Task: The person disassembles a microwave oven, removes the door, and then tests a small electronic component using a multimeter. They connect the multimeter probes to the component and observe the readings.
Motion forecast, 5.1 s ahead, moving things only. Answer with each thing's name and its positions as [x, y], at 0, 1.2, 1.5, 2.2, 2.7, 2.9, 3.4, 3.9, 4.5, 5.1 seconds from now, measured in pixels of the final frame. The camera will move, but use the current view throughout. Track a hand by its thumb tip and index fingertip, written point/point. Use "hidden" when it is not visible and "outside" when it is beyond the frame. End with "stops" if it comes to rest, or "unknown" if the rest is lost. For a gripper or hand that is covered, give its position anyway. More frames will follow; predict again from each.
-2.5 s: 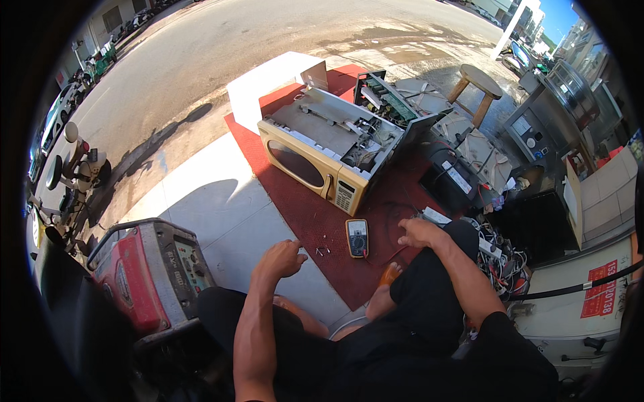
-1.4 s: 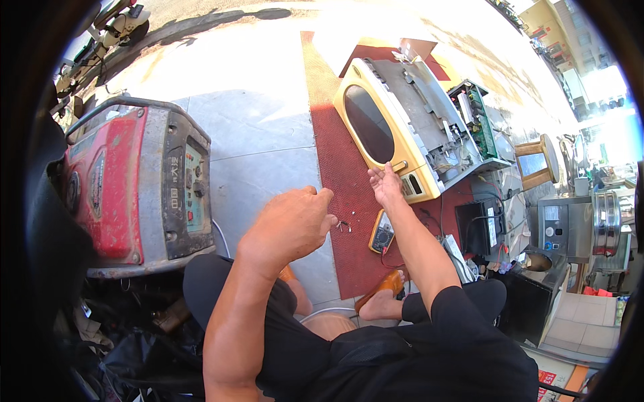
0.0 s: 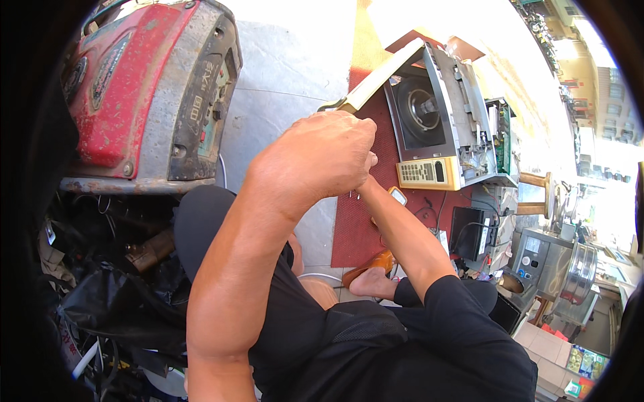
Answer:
yellow microwave door: [377, 80] [373, 84] [373, 84] [373, 84] [373, 84] [373, 84] [373, 84] [373, 84] [397, 97] [417, 104]
clear plastic cup: [427, 106] [427, 106] [427, 106] [433, 103] [424, 110] [392, 137] [271, 153] [240, 129] stops
left hand: [366, 153]/[357, 141] [367, 164]/[350, 158] [372, 274]/[371, 261] [384, 257]/[372, 237] [383, 256]/[379, 232] [380, 256]/[374, 238] [392, 259]/[386, 229] [375, 233]/[375, 205] [378, 213]/[373, 187] [395, 200]/[387, 181]
right hand: [325, 148]/[330, 135] [333, 160]/[339, 144] [368, 140]/[378, 135] [426, 99]/[442, 115] [418, 110]/[429, 120] [386, 140]/[402, 144] [263, 165]/[280, 147] [245, 153]/[256, 124] [361, 166]/[364, 156] [441, 239]/[426, 249]

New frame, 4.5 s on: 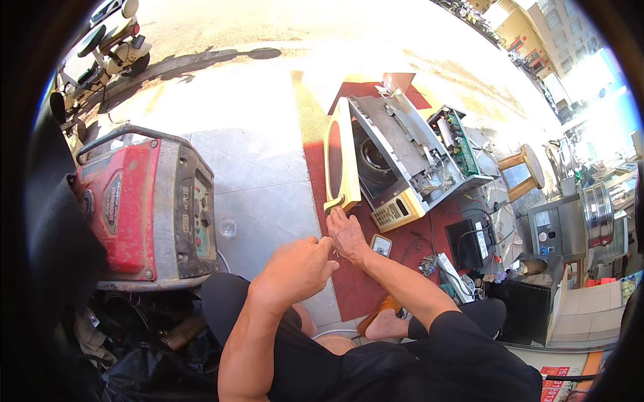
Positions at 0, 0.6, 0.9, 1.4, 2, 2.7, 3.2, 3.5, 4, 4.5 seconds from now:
yellow microwave door: [341, 159] [361, 157] stops
clear plastic cup: [227, 228] [227, 228] [227, 228] [227, 228] [225, 230] [349, 169] [570, 243] [588, 280] [586, 296] [591, 298]
left hand: [333, 266]/[326, 247] [355, 250]/[347, 236] [354, 265]/[345, 250] [241, 234]/[220, 208] [235, 232]/[210, 225] [353, 175]/[347, 141] [571, 248]/[574, 222] [587, 292]/[585, 269] [584, 312]/[584, 285] [590, 311]/[589, 289]
right hand: [334, 229]/[333, 220] [426, 263]/[419, 278] [532, 242]/[510, 254] [476, 268]/[475, 266] [481, 288]/[482, 285] [463, 279]/[468, 271] [454, 263]/[453, 268] [449, 256]/[450, 256] [457, 260]/[456, 264] [458, 261]/[456, 265]

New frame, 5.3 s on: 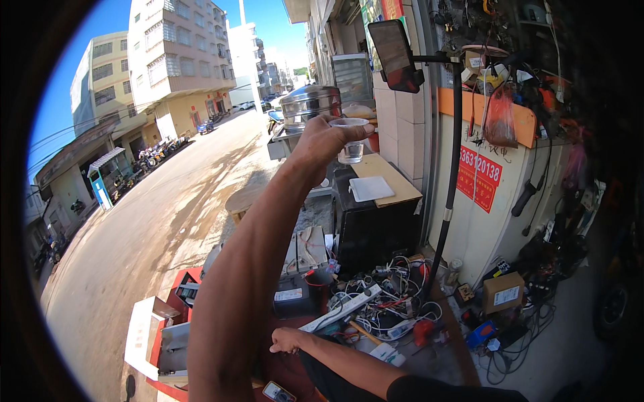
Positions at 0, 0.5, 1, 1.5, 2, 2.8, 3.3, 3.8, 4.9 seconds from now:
clear plastic cup: [349, 140] [352, 125] [352, 127] [351, 129] [249, 214] [193, 332] [184, 347] outside hidden
left hand: [376, 130]/[358, 127] [376, 114]/[365, 119] [377, 117]/[366, 122] [376, 116]/[364, 123] [258, 204]/[252, 193] [203, 331]/[187, 322] [188, 343]/[180, 337] outside outside
right hand: [271, 349]/[284, 350] [271, 347]/[284, 349] [272, 347]/[283, 349] [272, 346]/[283, 349] [278, 345]/[288, 346] [278, 352]/[283, 346] [277, 350]/[282, 344] [292, 333]/[295, 329] [268, 330]/[273, 325]

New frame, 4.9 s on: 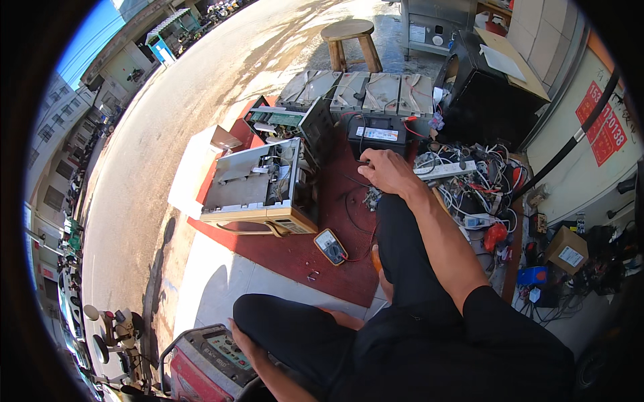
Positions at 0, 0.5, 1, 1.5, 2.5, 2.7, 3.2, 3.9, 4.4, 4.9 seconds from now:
round pink plastic stool: hidden hidden [382, 340] [444, 339] [422, 380] stops
left hand: [234, 319]/[238, 313] [250, 287]/[245, 291] [270, 300]/[272, 296] [269, 293]/[269, 297] [238, 259]/[233, 261] [282, 240]/[274, 242] [477, 238]/[462, 240] [536, 243]/[521, 241] [568, 295]/[560, 300] [600, 337]/[590, 333]
right hand: [359, 166]/[365, 161] [394, 254]/[384, 259] [449, 326]/[447, 330] [430, 341]/[431, 344] outside outside [483, 399]/[470, 399] outside outside [584, 382]/[580, 386]

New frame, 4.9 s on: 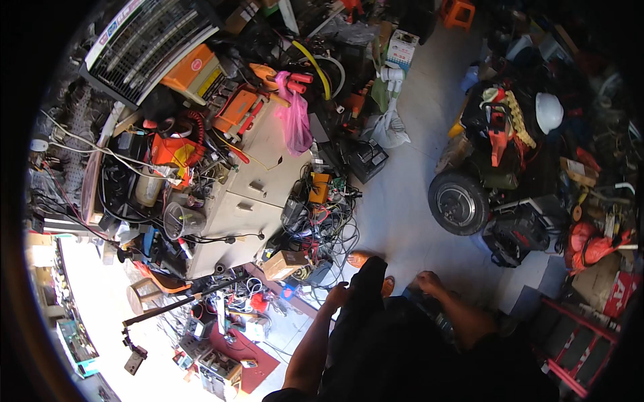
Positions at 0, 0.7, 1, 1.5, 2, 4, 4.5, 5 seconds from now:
gray metal magnetron: hidden hidden [325, 172] [327, 168] [324, 159] [206, 401] [185, 385] [180, 372]
left hand: [354, 289]/[348, 286] [395, 271]/[385, 288] [403, 263]/[395, 284] [400, 269]/[394, 288] [406, 266]/[398, 285] outside/[212, 401] [184, 396]/[184, 379] [175, 380]/[177, 366]
right hand: [415, 280]/[416, 283] [324, 162]/[323, 160] [327, 165]/[327, 164] [336, 168]/[335, 163] [329, 158]/[332, 155] outside/[205, 393] [183, 399]/[175, 384] outside/[169, 390]

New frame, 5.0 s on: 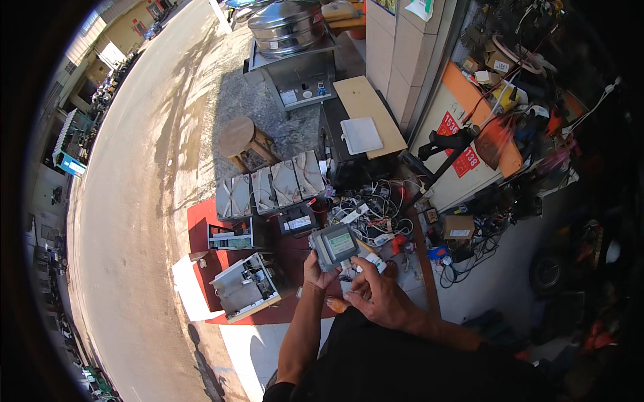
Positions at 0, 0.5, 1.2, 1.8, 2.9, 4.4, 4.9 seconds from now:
gray metal magnetron: [334, 246] [336, 233] [340, 229] [338, 242] [339, 274] [284, 278] [316, 274]
left hand: [309, 252]/[330, 237] [309, 242]/[327, 224] [318, 233]/[333, 221] [322, 252]/[332, 238] [323, 283]/[337, 273] [341, 322]/[334, 312] [338, 361]/[340, 362]
right hand: [347, 296]/[354, 259] [357, 265]/[361, 232] [369, 278]/[370, 247] [379, 282]/[378, 278] [399, 316]/[409, 311] [292, 282]/[285, 270] [319, 280]/[318, 267]

